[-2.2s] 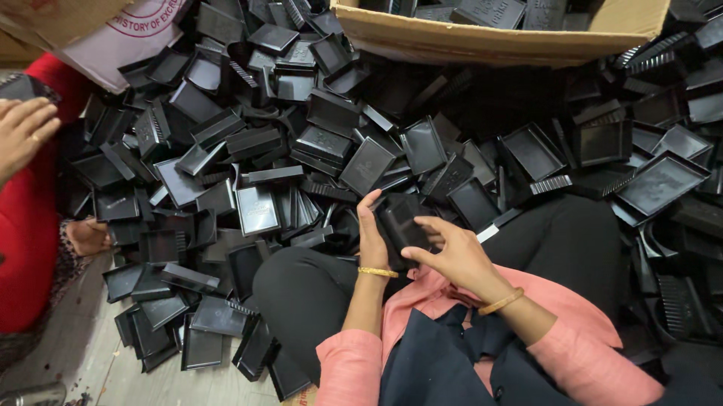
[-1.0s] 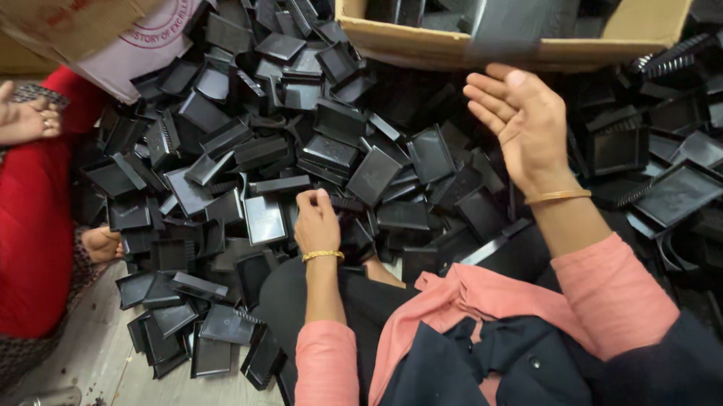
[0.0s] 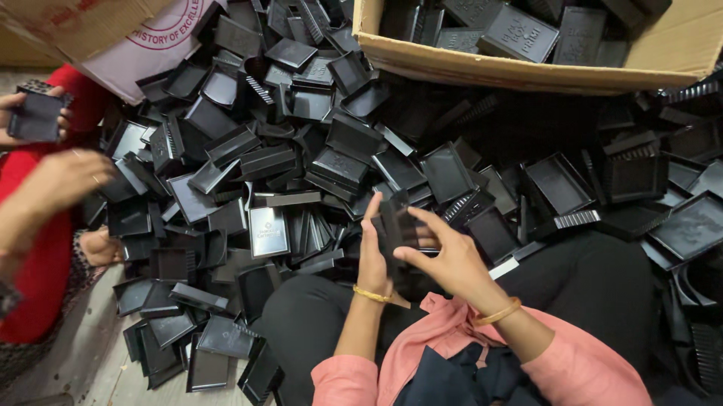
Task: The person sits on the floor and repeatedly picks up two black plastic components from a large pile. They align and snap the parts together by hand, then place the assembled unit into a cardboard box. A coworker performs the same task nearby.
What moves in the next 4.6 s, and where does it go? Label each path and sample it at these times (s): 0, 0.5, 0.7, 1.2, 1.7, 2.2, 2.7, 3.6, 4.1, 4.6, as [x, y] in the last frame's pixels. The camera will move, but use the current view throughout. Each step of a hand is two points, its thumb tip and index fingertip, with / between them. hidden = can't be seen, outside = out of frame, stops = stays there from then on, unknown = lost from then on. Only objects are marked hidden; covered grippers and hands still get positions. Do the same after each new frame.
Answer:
black ribbed plastic tray: [390, 235] [402, 274] [403, 276] [403, 259] hidden hidden hidden hidden hidden hidden
black plastic lid: [407, 231] [398, 282] [399, 283] [401, 269] hidden hidden hidden hidden hidden hidden
black ribbed plastic tray: hidden hidden hidden hidden hidden [481, 218] [451, 251] [429, 275] [524, 59] hidden
black plastic lid: hidden hidden hidden hidden [495, 201] [572, 224] [577, 262] [425, 287] [524, 59] hidden
black plastic tray: hidden hidden hidden hidden hidden hidden hidden [440, 228] [444, 226] [379, 240]
left hand: [361, 220]/[376, 195] [352, 224]/[385, 241] [352, 227]/[380, 246] [355, 223]/[378, 238] [465, 216]/[464, 195] [477, 236]/[482, 218] [438, 241]/[444, 224] [394, 235]/[404, 248] [429, 220]/[421, 209] [379, 245]/[365, 207]
right hand: [402, 257]/[412, 212] [428, 277]/[407, 271] [418, 278]/[398, 264] [420, 272]/[428, 256] [470, 244]/[496, 197] [550, 238]/[604, 193] [566, 295]/[589, 289] [443, 304]/[442, 285] [534, 141]/[526, 144] [484, 241]/[484, 197]

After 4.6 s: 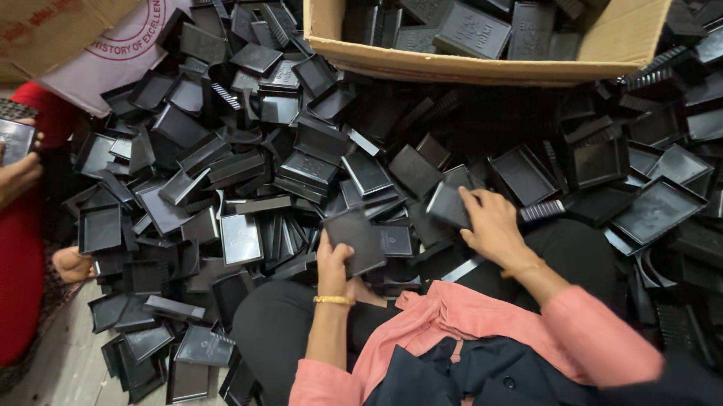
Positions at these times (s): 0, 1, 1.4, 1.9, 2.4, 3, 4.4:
black plastic tray: [355, 240] [387, 268] [356, 225] hidden hidden hidden hidden
black plastic lid: [451, 205] [387, 276] [358, 224] hidden hidden hidden hidden
black ribbed plastic tray: hidden hidden hidden [207, 352] [201, 298] [243, 286] hidden
black plastic lid: hidden hidden hidden [304, 261] [354, 264] [347, 262] hidden
black plastic tray: hidden hidden hidden hidden hidden [183, 353] [217, 336]
left hand: [357, 245]/[342, 208] [354, 225]/[361, 239] [289, 245]/[296, 239] [218, 322]/[207, 330] [194, 329]/[172, 329] [244, 301]/[223, 267] [248, 327]/[221, 332]
right hand: [462, 235]/[458, 192] [405, 284]/[397, 274] [385, 215]/[402, 216] [331, 258]/[307, 235] [376, 266]/[369, 248] [359, 295]/[356, 251] [333, 199]/[318, 185]

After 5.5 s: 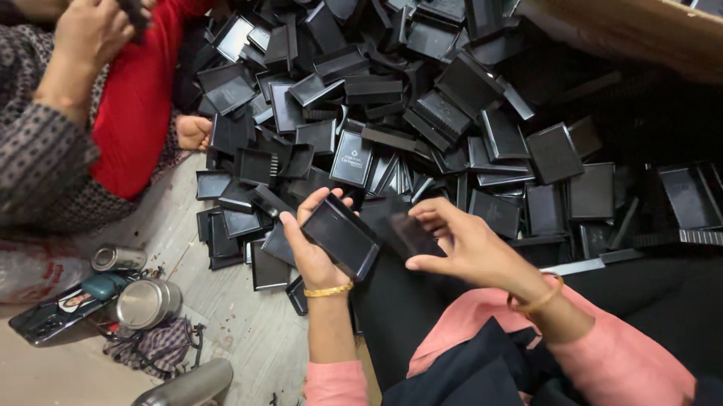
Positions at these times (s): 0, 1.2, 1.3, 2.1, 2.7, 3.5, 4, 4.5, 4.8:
black plastic tray: [340, 236] [631, 43] hidden hidden hidden hidden hidden hidden hidden
black plastic lid: [409, 235] [630, 43] hidden hidden hidden hidden hidden hidden hidden
black ribbed plastic tray: hidden hidden [331, 279] [316, 209] [406, 221] [406, 222] [429, 227] outside outside
black plastic lid: hidden hidden hidden [438, 201] [421, 215] [421, 219] [423, 241] hidden hidden
black plastic lid: hidden hidden hidden hidden hidden [505, 142] [505, 142] [498, 142] [501, 192]
left hand: [283, 212]/[328, 189] [321, 238]/[316, 251] [333, 294]/[326, 291] [265, 190]/[306, 164] [388, 195]/[400, 165] [382, 206]/[401, 172] [386, 182]/[385, 200] [464, 141]/[438, 105] [479, 170]/[454, 136]
right hand: [407, 267]/[405, 213] [606, 110]/[605, 108] [599, 139]/[590, 122] [452, 231]/[457, 185] [425, 244]/[426, 200] [425, 258]/[425, 209] [448, 249]/[460, 230] [500, 160]/[519, 147] [498, 216]/[519, 185]

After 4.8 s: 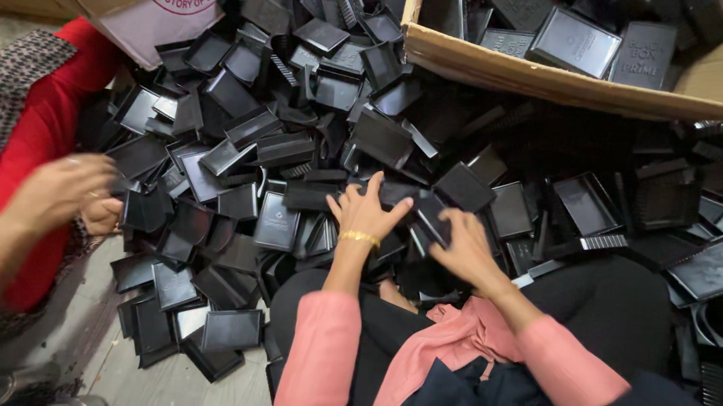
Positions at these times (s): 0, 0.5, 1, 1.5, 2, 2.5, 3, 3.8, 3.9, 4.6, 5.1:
black ribbed plastic tray: [393, 197] [419, 227] [432, 254] [431, 246] hidden hidden hidden hidden hidden hidden hidden
black plastic lid: [433, 220] [439, 234] [436, 256] [431, 246] hidden hidden hidden hidden hidden hidden hidden
black ribbed plastic tray: hidden hidden hidden hidden [419, 172] [379, 240] [399, 272] [422, 272] [421, 275] [437, 222] hidden
black plastic lid: hidden hidden hidden hidden hidden [465, 254] [420, 278] [432, 267] [432, 270] [437, 222] hidden
left hand: [407, 205]/[379, 175] [399, 216]/[438, 232] [418, 224]/[426, 215] [402, 199]/[401, 211] [419, 209]/[419, 204] [344, 214]/[355, 195] [387, 233]/[413, 230] [397, 227]/[418, 208] [402, 229]/[421, 209] [377, 215]/[383, 225] [367, 153]/[361, 121]
right hand: [435, 243]/[447, 211] [444, 275]/[449, 227] [448, 280]/[438, 243] [442, 243]/[452, 235] [456, 192]/[459, 163] [464, 267]/[458, 233] [414, 269]/[419, 236] [426, 282]/[441, 230] [418, 288]/[435, 238] [457, 228]/[464, 224] [537, 225]/[511, 217]

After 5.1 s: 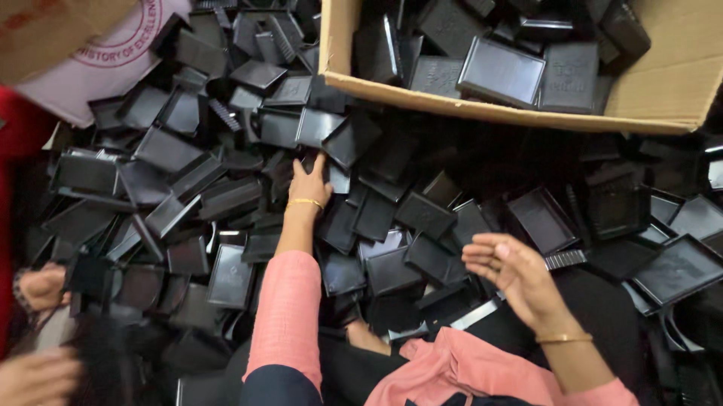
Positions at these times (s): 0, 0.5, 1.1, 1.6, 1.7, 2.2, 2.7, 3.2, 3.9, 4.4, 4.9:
black ribbed plastic tray: hidden [429, 254] [446, 270] [405, 278] [401, 285] [389, 293] [383, 303] [470, 227] [625, 92] stops
black plastic lid: hidden hidden [318, 202] [376, 282] [373, 283] [382, 287] [381, 306] hidden hidden hidden hidden
black ribbed plastic tray: hidden hidden hidden hidden hidden hidden hidden hidden hidden [312, 213] [364, 280]
black plastic lid: hidden hidden hidden hidden hidden hidden hidden hidden [494, 228] [535, 264] [541, 274]
left hand: [330, 181]/[320, 150] [345, 222]/[346, 213] [326, 198]/[298, 183] [365, 261]/[380, 242] [358, 255]/[382, 241] [364, 263]/[378, 234] [332, 254]/[358, 270] [414, 274]/[401, 251] [400, 257]/[400, 241] [342, 235]/[343, 230] [331, 256]/[355, 235]
right hand: [499, 246]/[475, 238] [430, 282]/[430, 243] [468, 288]/[457, 267] [431, 284]/[424, 257] [408, 299]/[411, 264] [388, 311]/[401, 266] [397, 320]/[402, 292] [435, 198]/[430, 186] [500, 235]/[504, 210] [515, 286]/[531, 256] [528, 299]/[551, 261]

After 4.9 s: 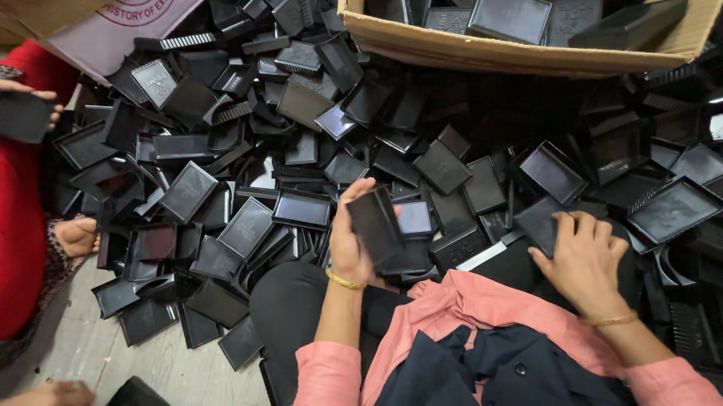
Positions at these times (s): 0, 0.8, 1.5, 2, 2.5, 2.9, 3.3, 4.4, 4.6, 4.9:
black ribbed plastic tray: [375, 226] [397, 243] hidden hidden hidden hidden hidden hidden hidden hidden
black plastic lid: [544, 226] [392, 255] hidden hidden hidden hidden hidden hidden hidden hidden
black ribbed plastic tray: hidden hidden [451, 233] [355, 196] [375, 225] [391, 244] [375, 238] hidden hidden hidden
black plastic lid: [413, 218] [413, 218] [413, 218] [399, 222] [405, 220] [397, 243] [375, 250] hidden hidden hidden
black ribbed plastic tray: hidden hidden hidden hidden hidden hidden hidden [342, 170] [371, 206] [371, 213]
left hand: [344, 202]/[367, 183] [357, 199]/[379, 214] [465, 242]/[467, 222] [319, 201]/[323, 174] [338, 203]/[367, 190] [354, 201]/[385, 210] [322, 207]/[354, 223] [356, 183]/[331, 163] [376, 218]/[356, 189] [359, 234]/[362, 195]
right hand: [531, 250]/[554, 213] [410, 250]/[403, 239] [536, 112]/[527, 102] [413, 245]/[404, 215] [414, 252]/[421, 218] [408, 263]/[399, 244] [397, 256]/[411, 239] [444, 235]/[468, 185] [440, 233]/[472, 184] [450, 221]/[478, 179]

